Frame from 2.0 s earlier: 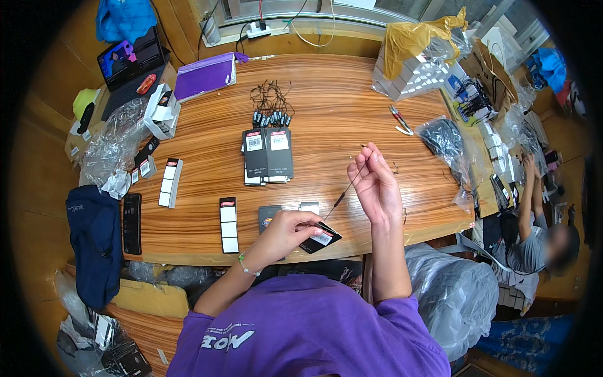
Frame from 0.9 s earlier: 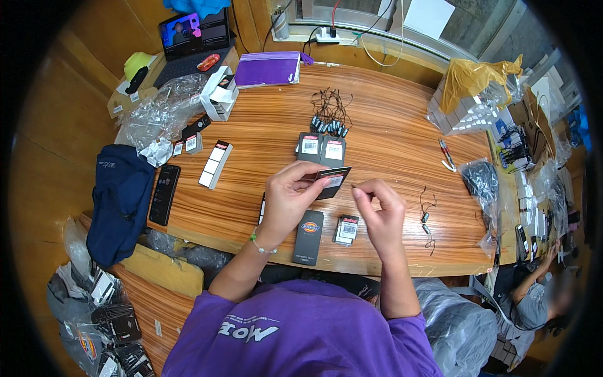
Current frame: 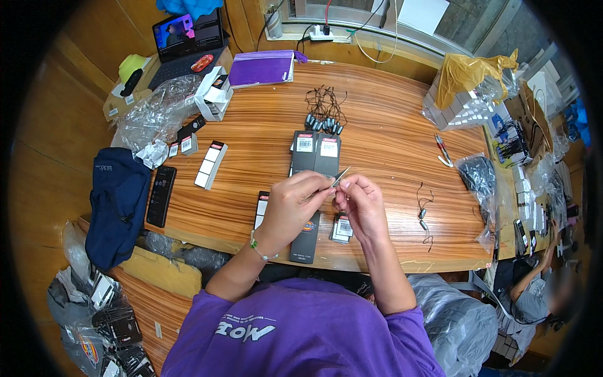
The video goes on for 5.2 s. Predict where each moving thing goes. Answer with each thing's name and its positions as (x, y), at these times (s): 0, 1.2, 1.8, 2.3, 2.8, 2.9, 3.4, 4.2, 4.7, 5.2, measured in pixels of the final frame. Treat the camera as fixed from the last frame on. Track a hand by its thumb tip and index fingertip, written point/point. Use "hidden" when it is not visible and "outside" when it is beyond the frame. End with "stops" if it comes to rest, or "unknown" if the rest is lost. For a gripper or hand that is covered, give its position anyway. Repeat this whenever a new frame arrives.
black hang tag with barcode card: (337, 179) (351, 191) (354, 192) (384, 205) (355, 214) (341, 219) hidden hidden (335, 209) (340, 217)
black string with plastic seal: hidden hidden (356, 206) (382, 210) (363, 222) hidden hidden hidden (345, 196) (353, 197)
long white-panelled strip tag: (262, 209) (262, 209) (262, 209) (263, 220) (283, 199) (300, 199) (334, 193) (339, 185) (312, 156) (313, 154)
left hand: (328, 191)/(328, 183) (337, 201)/(338, 193) (335, 207)/(338, 192) (269, 221)/(268, 189) (278, 192)/(273, 178) (299, 191)/(295, 179) (332, 193)/(333, 181) (330, 190)/(336, 181) (335, 190)/(344, 181) (339, 195)/(346, 190)
right hand: (344, 181)/(341, 188) (351, 193)/(354, 188) (425, 168)/(419, 162) (440, 177)/(434, 172) (368, 193)/(375, 176) (348, 195)/(351, 179) (349, 191)/(357, 178) (348, 188)/(358, 171) (358, 175)/(354, 162) (356, 175)/(352, 179)

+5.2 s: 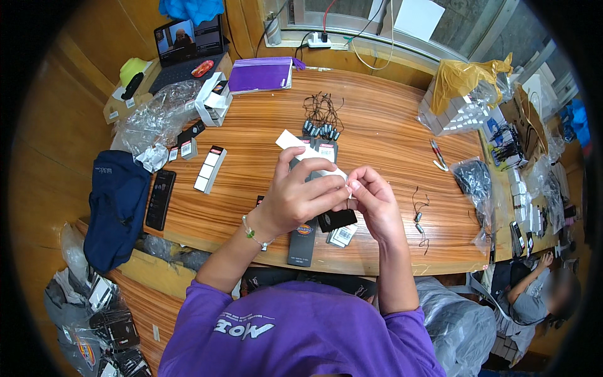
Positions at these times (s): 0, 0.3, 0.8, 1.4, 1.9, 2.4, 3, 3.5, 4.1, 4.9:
black hang tag with barcode card: (337, 220) (330, 218) (353, 198) (340, 203) (330, 207) hidden hidden hidden hidden (345, 204)
black string with plastic seal: (350, 200) (357, 185) (343, 193) (332, 182) (333, 195) (333, 199) (333, 196) (343, 204) (340, 197) (367, 155)
long white-panelled strip tag: (311, 158) (310, 166) (327, 194) hidden hidden (331, 223) (323, 220) (327, 220) (326, 221) (346, 234)
left hand: (336, 198)/(343, 194) (331, 203)/(339, 199) (338, 199)/(335, 189) (336, 190)/(333, 176) (333, 201)/(334, 189) (330, 205)/(335, 193) (331, 202)/(336, 192) (342, 211)/(343, 198) (335, 203)/(339, 190) (354, 211)/(340, 185)
right hand: (352, 179)/(348, 183) (383, 161)/(377, 163) (405, 156)/(397, 151) (351, 187)/(358, 179) (348, 201)/(354, 194) (348, 205)/(350, 197) (348, 200)/(352, 197) (360, 186)/(350, 172) (348, 193)/(339, 196) (368, 165)/(353, 172)

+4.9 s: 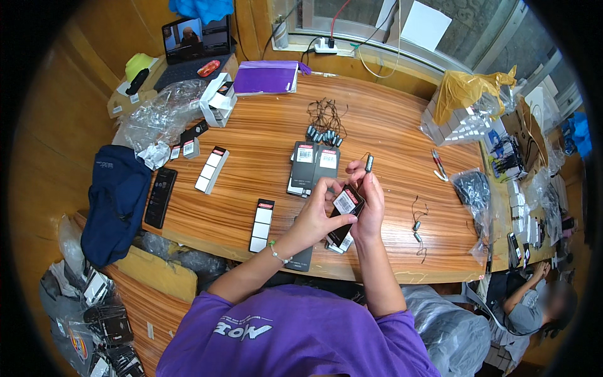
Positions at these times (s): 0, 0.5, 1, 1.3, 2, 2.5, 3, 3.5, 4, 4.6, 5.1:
black hang tag with barcode card: (345, 211) (331, 205) (303, 167) stops
black string with plastic seal: (369, 163) (364, 152) (320, 123) (317, 134) hidden hidden hidden hidden hidden hidden hidden
long white-panelled strip tag: (346, 241) (322, 232) (292, 187) hidden hidden hidden hidden hidden hidden hidden hidden
black Dickies hang tag: (300, 256) (300, 256) (300, 256) (300, 256) (299, 245) (311, 252) (318, 246) (355, 249) (344, 241) (339, 240) (341, 251)
small barcode card with red stripe: hidden hidden (342, 239) (342, 239) (348, 238) (317, 239) (322, 235) (359, 243) (339, 224) (334, 224) (340, 242)
black string with plastic seal: (416, 226) (416, 226) (416, 226) (416, 226) (416, 226) (416, 226) (421, 221) (384, 222) (360, 222) (352, 225) (367, 227)
left hand: (353, 218)/(341, 192) (334, 191)/(339, 171) (300, 156)/(302, 143) (303, 165)/(301, 149) (298, 242)/(297, 217) (308, 240)/(310, 220) (317, 236)/(318, 218) (352, 242)/(359, 234) (332, 226)/(337, 214) (327, 228)/(332, 215) (335, 243)/(342, 234)
right hand: (370, 173)/(354, 180) (365, 154)/(349, 153) (338, 82)/(331, 87) (333, 97)/(333, 100) (349, 239)/(355, 231) (364, 226)/(370, 219) (425, 224)/(429, 224) (385, 224)/(394, 221) (361, 226)/(362, 218) (352, 227)/(351, 222) (371, 218)/(368, 218)

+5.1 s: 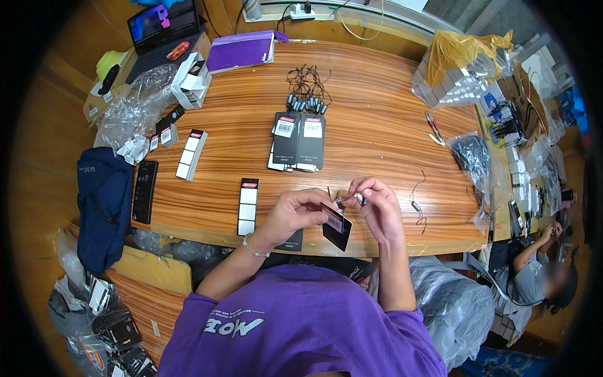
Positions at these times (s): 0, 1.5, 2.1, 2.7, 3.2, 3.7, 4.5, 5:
black Dickies hang tag: (335, 226) (313, 195) (321, 176) (324, 179) (330, 171) (327, 172) (378, 172) (355, 182)
small barcode card with red stripe: (332, 218) (307, 184) (320, 171) (323, 174) (328, 174) (339, 178) hidden hidden
black string with plastic seal: (361, 199) (373, 180) (347, 172) hidden hidden hidden (383, 183) (367, 166)
left hand: (327, 219)/(333, 209) (302, 186)/(305, 172) (315, 176)/(314, 158) (317, 178)/(319, 162) (321, 182)/(328, 169) (318, 187)/(329, 177) (268, 192)/(265, 158) (249, 195)/(247, 176)
right hand: (365, 188)/(361, 189) (423, 159)/(408, 156) (349, 180)/(353, 184) (335, 177)/(339, 179) (333, 176)/(334, 183) (337, 184)/(338, 179) (418, 153)/(411, 145) (416, 156)/(422, 135)

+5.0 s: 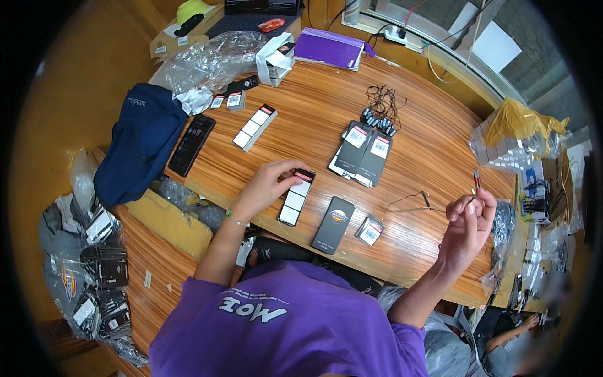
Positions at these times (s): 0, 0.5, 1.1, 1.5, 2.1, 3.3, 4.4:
black Dickies hang tag: (411, 209) (376, 215) (380, 220) (380, 215) (380, 212) (396, 223) (381, 202)
black string with plastic seal: (426, 199) (362, 231) (383, 228) (371, 222) (365, 229) (402, 211) (388, 192)
long white-panelled strip tag: (296, 197) (386, 196) (405, 191) (395, 195) (383, 158) (417, 234) hidden
left hand: (302, 187)/(306, 168) (377, 188)/(377, 176) (383, 198)/(385, 187) (380, 198)/(385, 190) (375, 200)/(386, 198) (387, 216)/(398, 202) (383, 186)/(388, 180)
right hand: (467, 204)/(477, 189) (395, 198)/(407, 182) (396, 196)/(408, 186) (395, 193)/(404, 181) (405, 188)/(399, 186) (462, 190)/(460, 187) (399, 201)/(409, 189)

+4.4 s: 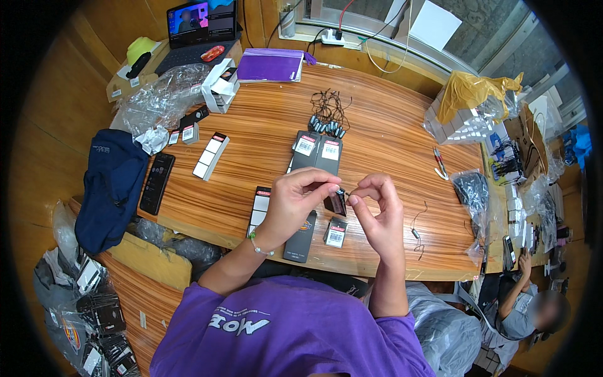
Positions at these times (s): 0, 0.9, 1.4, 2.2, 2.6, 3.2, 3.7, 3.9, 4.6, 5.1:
black Dickies hang tag: (335, 203) (332, 211) (331, 212) (324, 215) (326, 223) (332, 230) (330, 236) (336, 240) (344, 231) (336, 225)
black string with plastic seal: (340, 192) (336, 192) (340, 196) (331, 204) (334, 203) (338, 215) (341, 224) (342, 225) (346, 213) (344, 212)
left hand: (334, 188)/(338, 181) (329, 189)/(333, 182) (333, 197)/(335, 190) (329, 197)/(331, 194) (331, 195)/(331, 192) (334, 206)/(335, 203) (337, 216)/(340, 210) (336, 217)/(339, 211) (336, 208)/(340, 201) (336, 206)/(339, 200)
right hand: (353, 198)/(361, 185) (343, 197)/(352, 185) (346, 200)/(355, 189) (336, 209)/(343, 204) (339, 208)/(345, 206) (346, 218)/(350, 214) (348, 228)/(348, 224) (349, 229)/(348, 226) (351, 217)/(356, 217) (347, 214)/(350, 215)

